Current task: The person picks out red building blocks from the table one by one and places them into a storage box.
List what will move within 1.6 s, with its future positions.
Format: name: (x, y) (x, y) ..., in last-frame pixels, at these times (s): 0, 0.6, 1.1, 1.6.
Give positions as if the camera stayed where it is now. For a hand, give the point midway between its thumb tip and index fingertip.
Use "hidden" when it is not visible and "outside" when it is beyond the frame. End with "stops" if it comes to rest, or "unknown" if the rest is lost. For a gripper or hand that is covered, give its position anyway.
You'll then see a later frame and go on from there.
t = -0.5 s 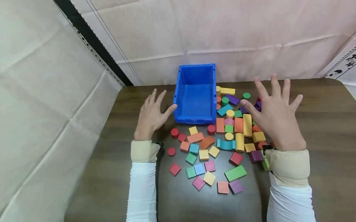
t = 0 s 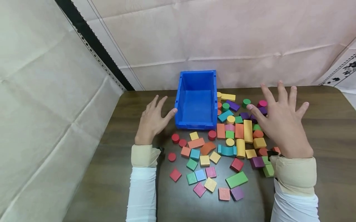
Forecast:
right hand: (253, 94) (247, 99) (234, 106) (228, 112)

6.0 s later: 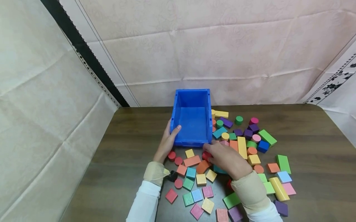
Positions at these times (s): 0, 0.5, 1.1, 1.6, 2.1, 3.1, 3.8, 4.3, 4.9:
red cylinder block: (206, 155) (205, 156) (205, 156) (204, 156) (203, 152) (203, 149) (202, 149) (201, 144) (201, 135)
right hand: (204, 157) (204, 157) (203, 157) (203, 156) (200, 153) (199, 150) (197, 150) (197, 147) (196, 142)

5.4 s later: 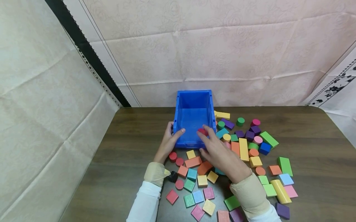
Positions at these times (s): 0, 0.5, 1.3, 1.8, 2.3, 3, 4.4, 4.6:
red cylinder block: (202, 132) (202, 132) (202, 131) (201, 132) (198, 134) stops
right hand: (197, 141) (196, 142) (196, 141) (197, 142) (193, 143) (191, 140) (189, 143) (189, 143)

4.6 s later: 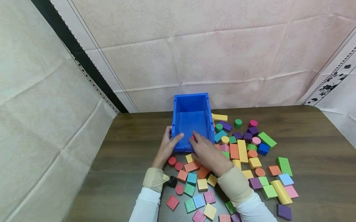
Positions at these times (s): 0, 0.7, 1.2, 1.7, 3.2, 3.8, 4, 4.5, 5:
right hand: (188, 147) (188, 147) (188, 147) (188, 146) (189, 143) (183, 142) (179, 144) (174, 149) (171, 158)

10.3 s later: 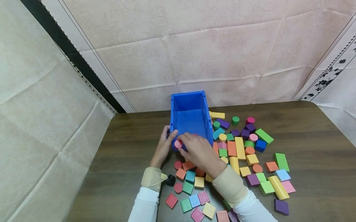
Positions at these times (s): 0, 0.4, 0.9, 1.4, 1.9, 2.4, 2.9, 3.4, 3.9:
red cylinder block: (179, 144) (181, 141) (182, 139) (183, 138) (183, 135) (182, 134) (181, 134) (183, 134) (184, 135)
right hand: (177, 146) (179, 143) (180, 141) (181, 139) (181, 136) (180, 134) (179, 133) (181, 133) (182, 135)

